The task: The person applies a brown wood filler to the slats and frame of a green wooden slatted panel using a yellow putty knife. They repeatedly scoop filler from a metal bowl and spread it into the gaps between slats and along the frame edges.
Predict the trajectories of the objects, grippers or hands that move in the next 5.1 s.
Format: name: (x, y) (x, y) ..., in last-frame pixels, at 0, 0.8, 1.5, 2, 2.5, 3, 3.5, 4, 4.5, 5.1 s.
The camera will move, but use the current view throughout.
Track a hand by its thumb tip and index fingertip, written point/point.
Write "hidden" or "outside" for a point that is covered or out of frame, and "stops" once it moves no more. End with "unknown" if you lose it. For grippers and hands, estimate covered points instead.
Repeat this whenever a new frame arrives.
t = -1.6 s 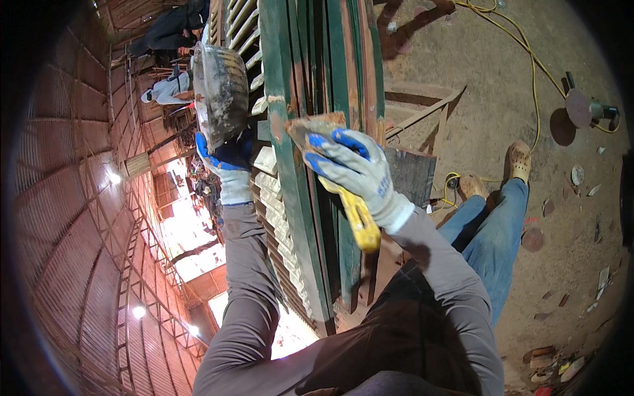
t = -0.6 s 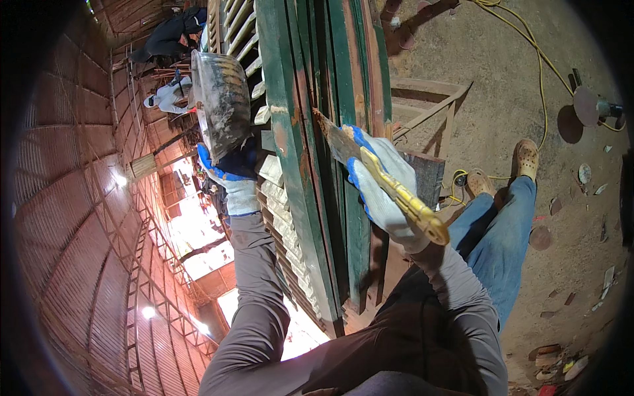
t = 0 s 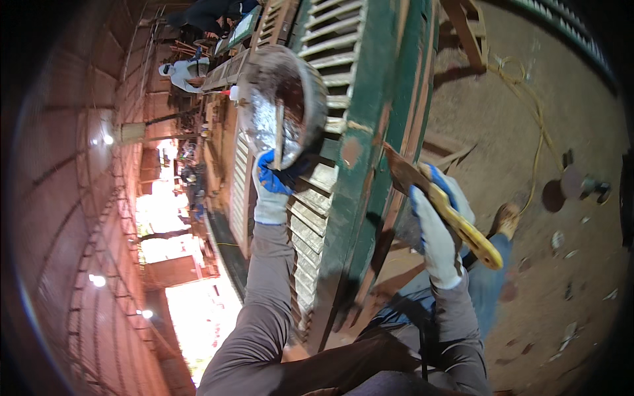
yellow-handled putty knife: (441, 203) (356, 112) (391, 100) (363, 109) (388, 207) (361, 249) (338, 259) (282, 282) (274, 272) (271, 273)
metal bowl of brown filler: (280, 107) (315, 173) (329, 172) (312, 164) (301, 164) stops
left hand: (269, 158)/(273, 151) (330, 211)/(300, 175) (345, 216)/(309, 181) (313, 196)/(301, 167) (337, 272)/(345, 229) (341, 236)/(331, 201) (324, 248)/(312, 210) (265, 246)/(267, 244) (262, 238)/(264, 230) (267, 237)/(269, 230)
right hand: (418, 192)/(423, 172) (344, 136)/(369, 123) (366, 108)/(382, 94) (334, 115)/(349, 110) (372, 208)/(364, 189) (456, 236)/(341, 214) (459, 203)/(385, 191) (435, 171)/(420, 138) (390, 158)/(385, 129) (374, 217)/(369, 181)

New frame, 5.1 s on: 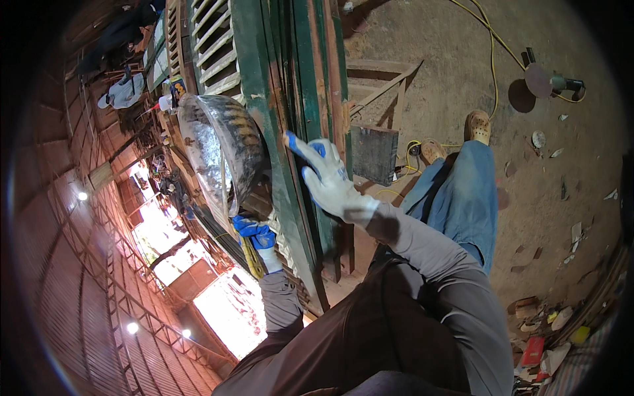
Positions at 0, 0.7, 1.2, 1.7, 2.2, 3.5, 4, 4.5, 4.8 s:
yellow-handled putty knife: (250, 252) (246, 252) (245, 255) (242, 255) (246, 255) (255, 250) (259, 235) (265, 236) (265, 240)
left hand: (235, 222)/(232, 215) (235, 228)/(232, 222) (236, 230)/(233, 225) (233, 236)/(231, 232) (236, 233)/(235, 231) (237, 232)/(247, 234) (241, 224)/(256, 232) (262, 228)/(254, 215) (256, 227)/(250, 224)
right hand: (312, 171)/(291, 139) (297, 144)/(280, 107) (295, 129)/(275, 89) (315, 191)/(290, 156) (315, 127)/(282, 97) (320, 160)/(289, 138) (365, 130)/(342, 98) (357, 63)/(338, 34) outside

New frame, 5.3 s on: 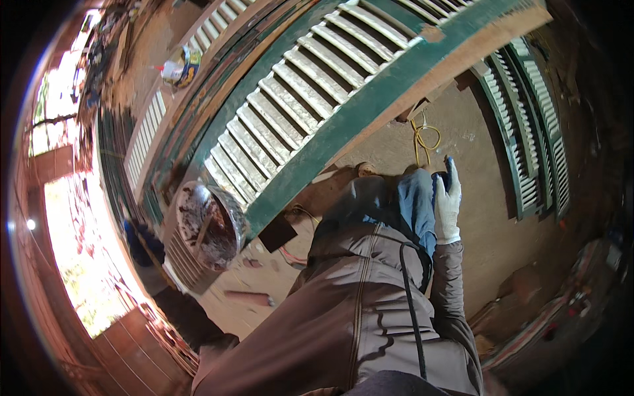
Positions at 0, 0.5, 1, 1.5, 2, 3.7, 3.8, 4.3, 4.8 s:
yellow-handled putty knife: (212, 238) (279, 233) (308, 233) (332, 196) (379, 104) (381, 75) (363, 119) (287, 224) (181, 176)
left hand: (130, 229)/(136, 220) (249, 222)/(253, 208) (278, 223)/(284, 212) (307, 184)/(310, 174) (357, 96)/(343, 93) (348, 65)/(349, 61) (327, 110)/(328, 101) (268, 250)/(261, 221) (229, 238)/(223, 230)
right hand: (438, 177)/(448, 159) (401, 152)/(373, 138) (402, 162)/(373, 157) (411, 109)/(389, 94) outside outside (396, 22)/outside (284, 218)/(260, 237) (199, 190)/(197, 170)

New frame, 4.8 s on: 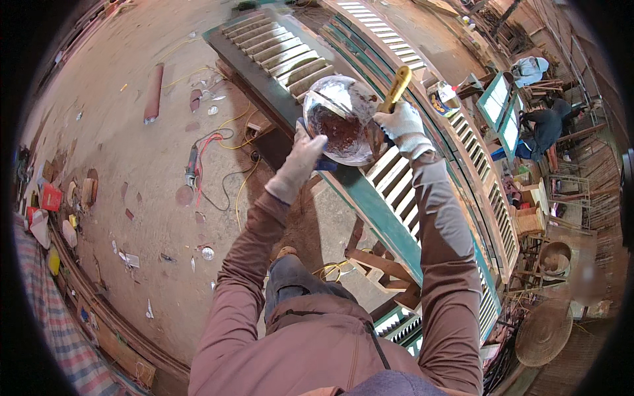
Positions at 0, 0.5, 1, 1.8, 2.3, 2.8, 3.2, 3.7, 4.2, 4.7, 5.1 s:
yellow-handled putty knife: (390, 101) (368, 113) (392, 117) (416, 348) (406, 363) (436, 363) (419, 363) (405, 361) (427, 362) (456, 343) (449, 352)
metal bowl of brown filler: (343, 120) (352, 124) (353, 120) (411, 191) hidden hidden hidden hidden hidden hidden hidden
left hand: (325, 136)/(320, 122) (345, 157)/(306, 133) (344, 148)/(317, 126) (443, 253)/(452, 241) (472, 307)/(481, 301) (478, 313)/(483, 309) (452, 326)/(477, 324) (456, 331)/(476, 323) (461, 328)/(472, 335) (485, 319)/(490, 315) (485, 321)/(490, 316)
right hand: (375, 116)/(386, 115) (356, 128)/(362, 122) (381, 121)/(379, 114) (424, 337)/(425, 335) (418, 358)/(421, 356) (443, 361)/(445, 363) (428, 360)/(429, 359) (414, 360)/(415, 359) (433, 359)/(435, 361) (460, 339)/(463, 349) (457, 346)/(461, 354)

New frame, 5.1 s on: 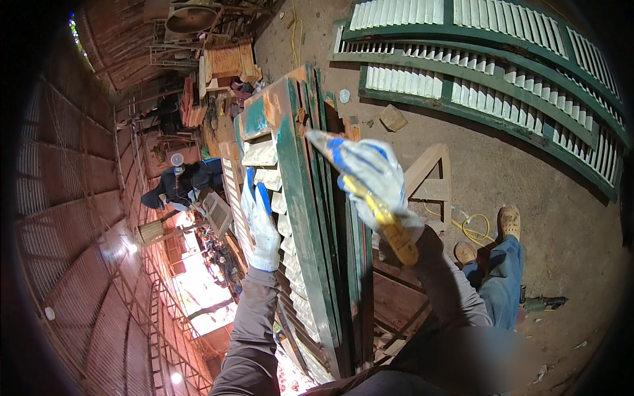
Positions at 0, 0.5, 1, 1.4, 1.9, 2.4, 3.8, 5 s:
yellow-handled putty knife: (365, 194) (364, 183) (371, 187) (377, 128) (389, 149) (327, 193) (338, 171) (391, 133)
right hand: (338, 177)/(329, 153) (341, 172)/(331, 148) (348, 174)/(342, 149) (358, 144)/(352, 122) (362, 153)/(356, 135) (325, 181)/(315, 160) (327, 154)/(316, 125) (363, 152)/(346, 107)

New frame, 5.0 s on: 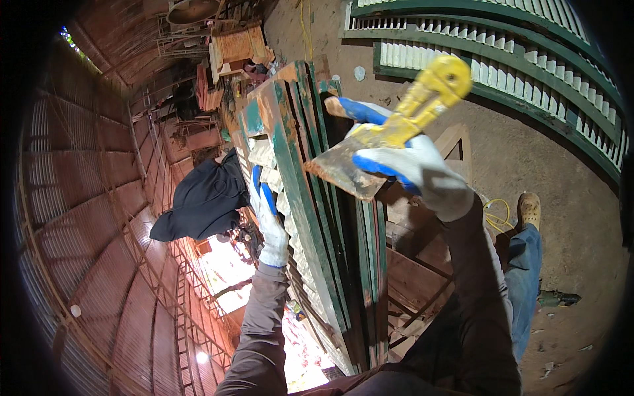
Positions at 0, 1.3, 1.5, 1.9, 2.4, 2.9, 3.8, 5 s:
yellow-handled putty knife: (391, 134) (369, 170) (344, 109) (338, 121) (324, 96) (345, 163) (340, 178) (402, 339)
left hand: (261, 189)/(255, 169) (264, 190)/(257, 170) (265, 190)/(257, 170) (266, 191)/(256, 169) (262, 191)/(257, 171) (263, 191)/(257, 171) (263, 187)/(258, 167) (319, 302)/(313, 295)
right hand: (359, 159)/(341, 105) (363, 160)/(349, 117) (343, 146)/(325, 103) (324, 152)/(321, 132) (324, 127)/(315, 102) (341, 179)/(325, 143) (352, 179)/(326, 152) (389, 347)/(385, 329)

